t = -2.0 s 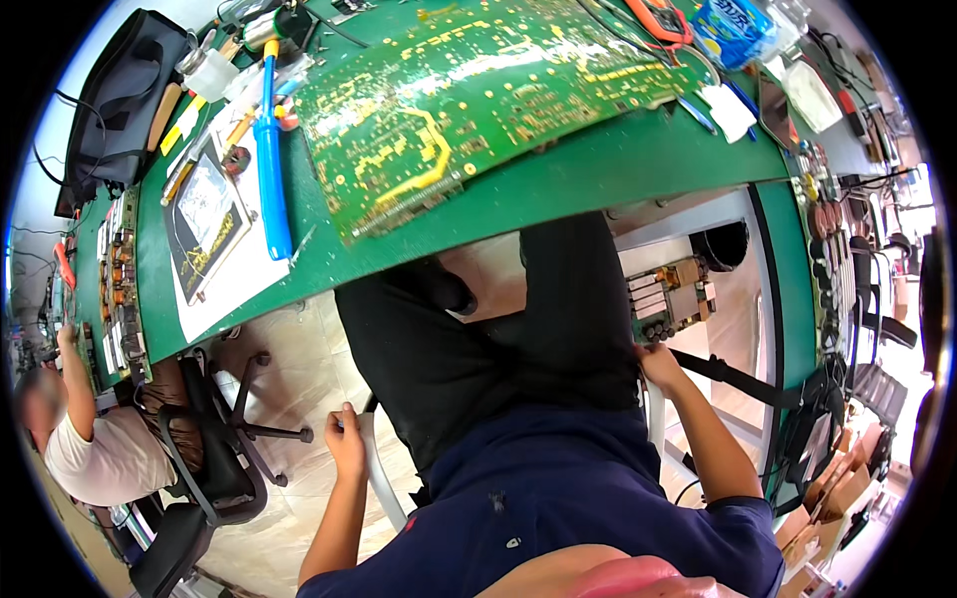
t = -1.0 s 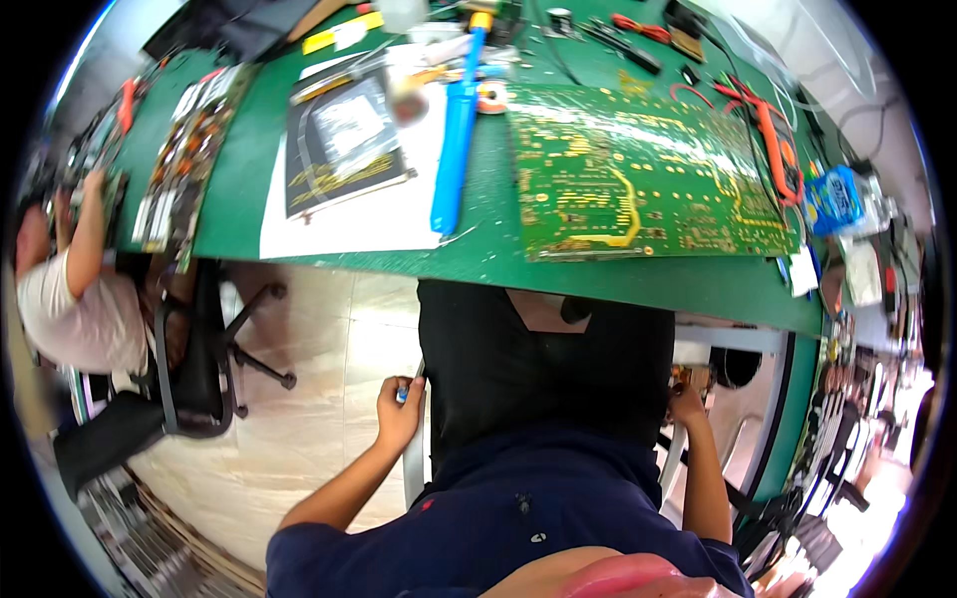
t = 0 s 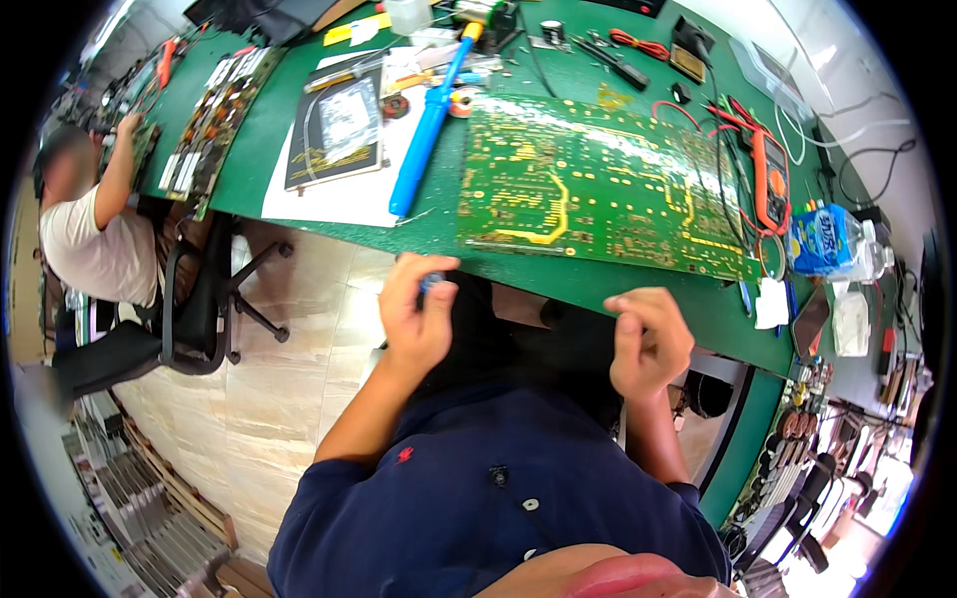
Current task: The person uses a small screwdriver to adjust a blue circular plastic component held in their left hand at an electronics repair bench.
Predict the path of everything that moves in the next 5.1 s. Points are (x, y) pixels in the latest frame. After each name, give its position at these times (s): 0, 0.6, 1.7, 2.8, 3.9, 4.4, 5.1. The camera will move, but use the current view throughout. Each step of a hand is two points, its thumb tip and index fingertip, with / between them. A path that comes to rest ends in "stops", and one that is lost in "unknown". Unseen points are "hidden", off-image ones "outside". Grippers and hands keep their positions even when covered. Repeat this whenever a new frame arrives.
blue plastic desoldering pump nozzle: (431, 283) (433, 253) (497, 255) (519, 260) (521, 304) (515, 292) (520, 323)
orange-handled double-ended screwdriver: hidden hidden hidden hidden (800, 241) (689, 311) (629, 419)
left hand: (453, 278)/(451, 265) (445, 255)/(446, 245) (510, 258)/(501, 227) (533, 259)/(524, 234) (528, 314)/(522, 286) (523, 310)/(514, 279) (516, 333)/(526, 306)
right hand: (624, 308)/(624, 304) (746, 277)/(759, 272) (787, 160)/(791, 158) (803, 143)/(803, 142) (799, 239)/(802, 203) (693, 293)/(698, 215) (626, 395)/(608, 356)

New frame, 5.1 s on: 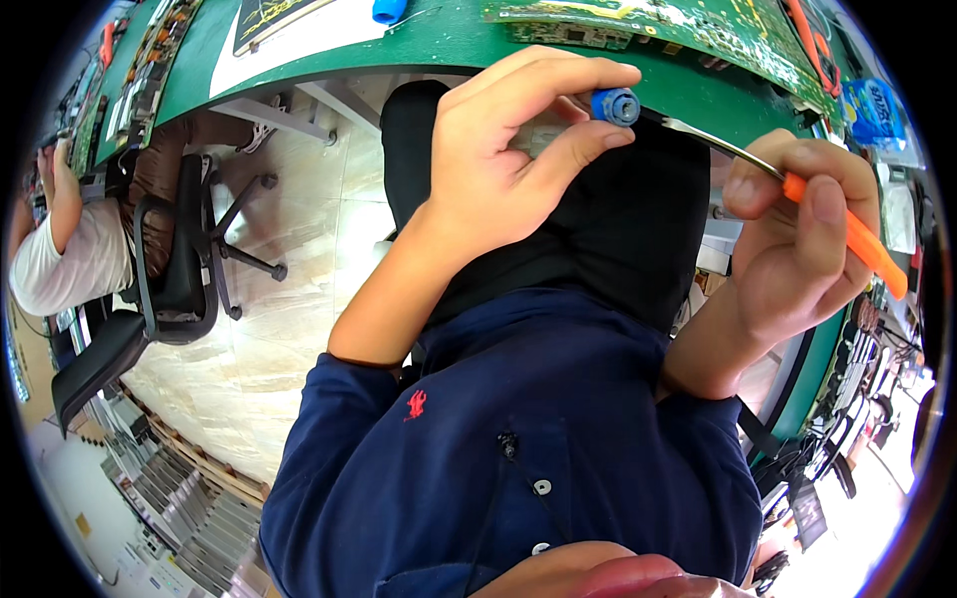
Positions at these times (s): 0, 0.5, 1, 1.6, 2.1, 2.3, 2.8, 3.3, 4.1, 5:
blue plastic desoldering pump nozzle: (615, 106) (627, 126) (631, 144) (629, 175) (636, 149) (635, 150) (643, 169) (636, 125) (634, 135) (633, 125)
orange-handled double-ended screwdriver: (843, 227) (831, 248) (807, 228) (774, 265) (742, 302) (737, 306) (750, 325) (851, 294) (820, 271) (777, 274)
left hand: (605, 128)/(624, 72) (614, 142)/(638, 95) (631, 152)/(654, 127) (627, 183)/(643, 168) (634, 152)/(645, 131) (634, 150)/(642, 127) (650, 182)/(646, 143) (621, 119)/(631, 86) (638, 165)/(639, 89) (636, 146)/(648, 101)
right hand: (833, 186)/(791, 121) (807, 208)/(765, 151) (763, 198)/(734, 153) (704, 229)/(697, 199) (675, 239)/(696, 205) (671, 246)/(698, 210) (688, 271)/(709, 233) (858, 315)/(848, 263) (798, 264)/(776, 183) (721, 201)/(731, 166)

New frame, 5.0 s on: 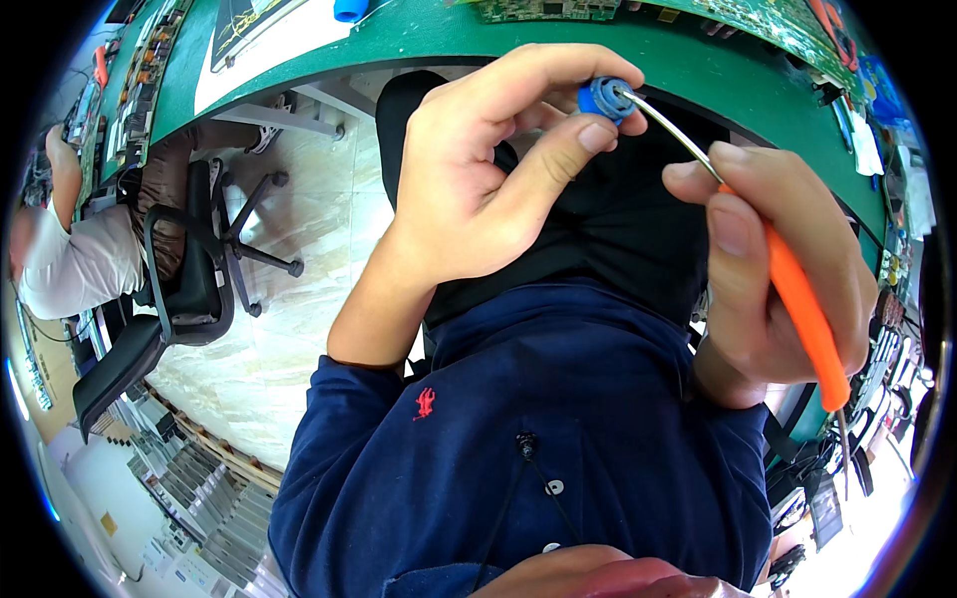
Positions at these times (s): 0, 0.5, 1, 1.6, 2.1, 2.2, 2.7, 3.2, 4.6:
blue plastic desoldering pump nozzle: (607, 99) (603, 116) (616, 146) (610, 120) (618, 166) (616, 164) (588, 100) (606, 105) (621, 124)
orange-handled double-ended screwdriver: (790, 284) (807, 292) (840, 254) (752, 316) (824, 236) (821, 215) (831, 245) (803, 246) (778, 269)
left hand: (611, 124)/(623, 68) (607, 136)/(625, 84) (624, 168)/(643, 122) (630, 154)/(634, 96) (625, 189)/(639, 150) (622, 184)/(637, 149) (583, 113)/(614, 82) (589, 119)/(628, 78) (617, 136)/(653, 114)
right hand: (716, 186)/(726, 140) (730, 181)/(717, 142) (773, 188)/(733, 163) (703, 226)/(691, 178) (758, 195)/(718, 173) (757, 180)/(713, 166) (776, 185)/(733, 138) (752, 183)/(717, 132) (718, 184)/(695, 155)

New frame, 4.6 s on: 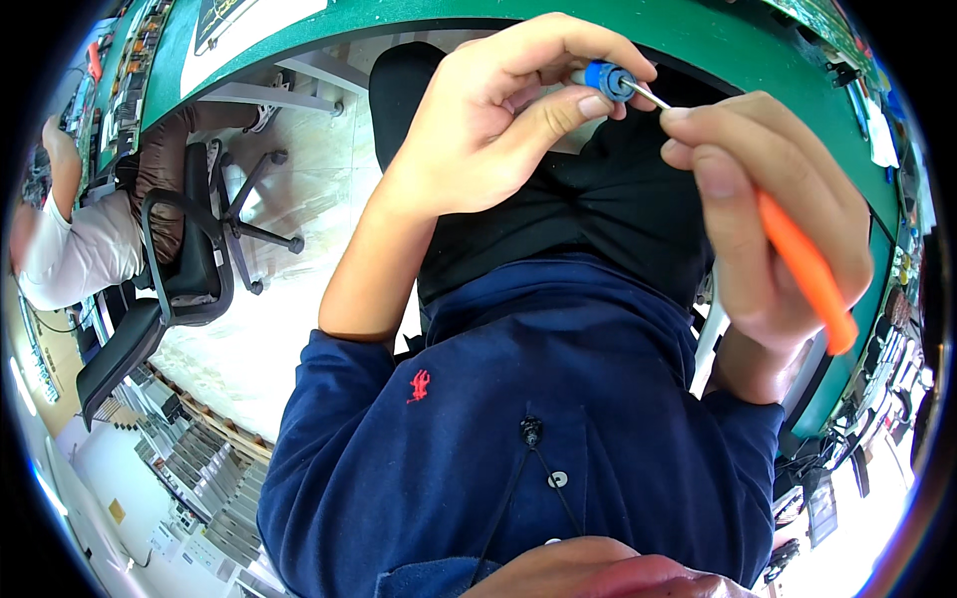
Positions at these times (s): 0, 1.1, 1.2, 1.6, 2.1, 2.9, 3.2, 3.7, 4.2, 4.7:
blue plastic desoldering pump nozzle: (609, 81) (602, 73) (598, 75) (602, 77) (606, 81) (600, 52) (616, 70) (624, 95) (635, 112) (652, 122)
orange-handled double-ended screwdriver: (791, 248) (856, 257) (839, 259) (826, 263) (837, 270) (856, 125) (854, 153) (857, 158) (846, 178) (842, 127)
left hand: (604, 93)/(644, 69) (577, 79)/(622, 56) (573, 79)/(619, 53) (574, 83)/(615, 50) (584, 98)/(616, 51) (579, 76)/(597, 13) (598, 96)/(606, 30) (608, 118)/(614, 67) (625, 132)/(635, 80) (658, 141)/(660, 119)
right hand: (720, 144)/(692, 111) (794, 192)/(782, 119) (783, 190)/(783, 124) (776, 206)/(765, 123) (793, 213)/(805, 136) unknown

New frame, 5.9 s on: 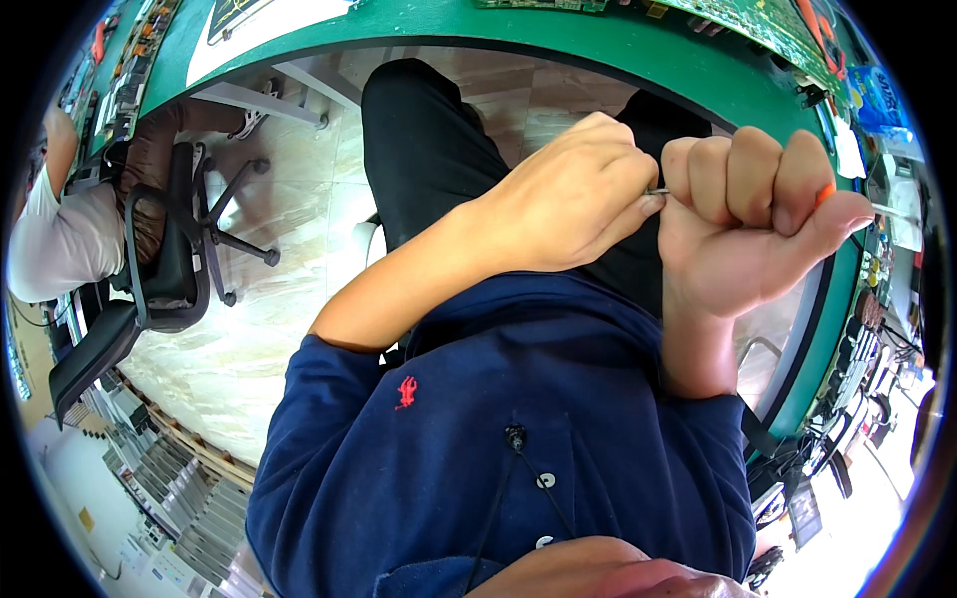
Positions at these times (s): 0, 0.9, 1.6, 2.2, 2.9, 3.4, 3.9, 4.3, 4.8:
blue plastic desoldering pump nozzle: hidden hidden (700, 75) (711, 84) (725, 97) (770, 178) (691, 124) (557, 47) (566, 66)
orange-handled double-ended screwdriver: (815, 196) (912, 209) (774, 65) (768, 61) (809, 77) (866, 177) (884, 174) (774, 161) (752, 157)
left hand: (656, 206)/(634, 194) (753, 164)/(745, 135) (722, 88)/(698, 74) (722, 86)/(698, 74) (741, 116)/(735, 92) (792, 205)/(773, 208) (672, 116)/(712, 135) (464, 35)/(566, 1) (491, 74)/outside

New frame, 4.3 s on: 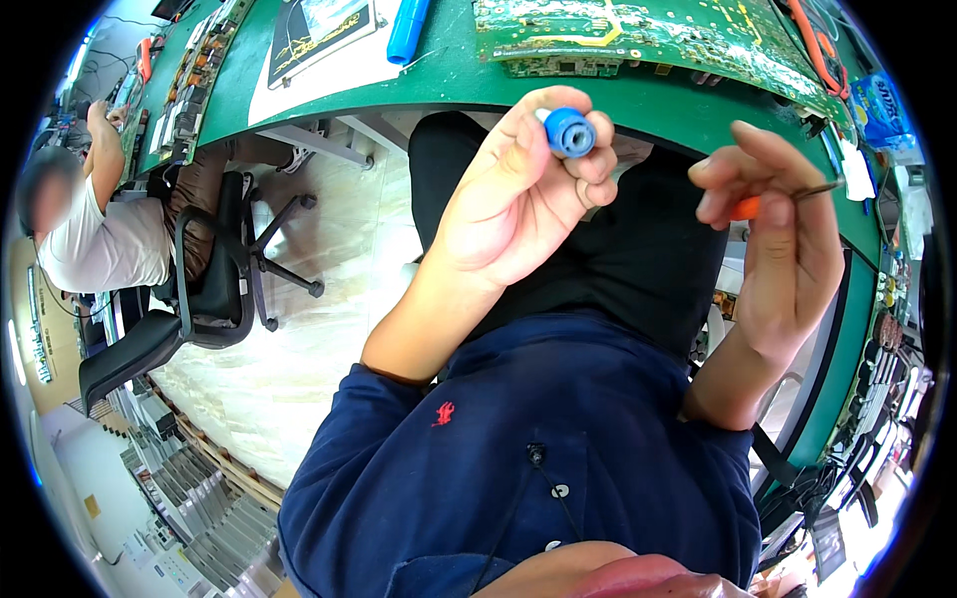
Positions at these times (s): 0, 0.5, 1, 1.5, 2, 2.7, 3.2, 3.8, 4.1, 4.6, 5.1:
blue plastic desoldering pump nozzle: (568, 132) (573, 152) (561, 168) (568, 162) (580, 186) (600, 145) (598, 156) (608, 162) (616, 173) (625, 183) (620, 200)
orange-handled double-ended screwdriver: (752, 206) (727, 208) (732, 261) (720, 244) (710, 232) (720, 215) (739, 268) (760, 319) (758, 316) (753, 311) (766, 295)
left hand: (497, 123)/(574, 91) (519, 159)/(569, 87) (546, 206)/(546, 130) (565, 191)/(567, 127) (559, 186)/(574, 154) (592, 152)/(608, 105) (596, 172)/(604, 121) (606, 185)/(632, 134) (618, 193)/(642, 147) (617, 197)/(648, 168) (628, 214)/(645, 191)
right hand: (782, 193)/(744, 120) (698, 193)/(717, 135) (688, 229)/(691, 205) (680, 202)/(673, 181) (659, 199)/(651, 193) (703, 198)/(699, 167) (768, 233)/(746, 182) (749, 313)/(729, 219) (715, 282)/(733, 249) (702, 256)/(715, 223) (709, 260)/(709, 228)

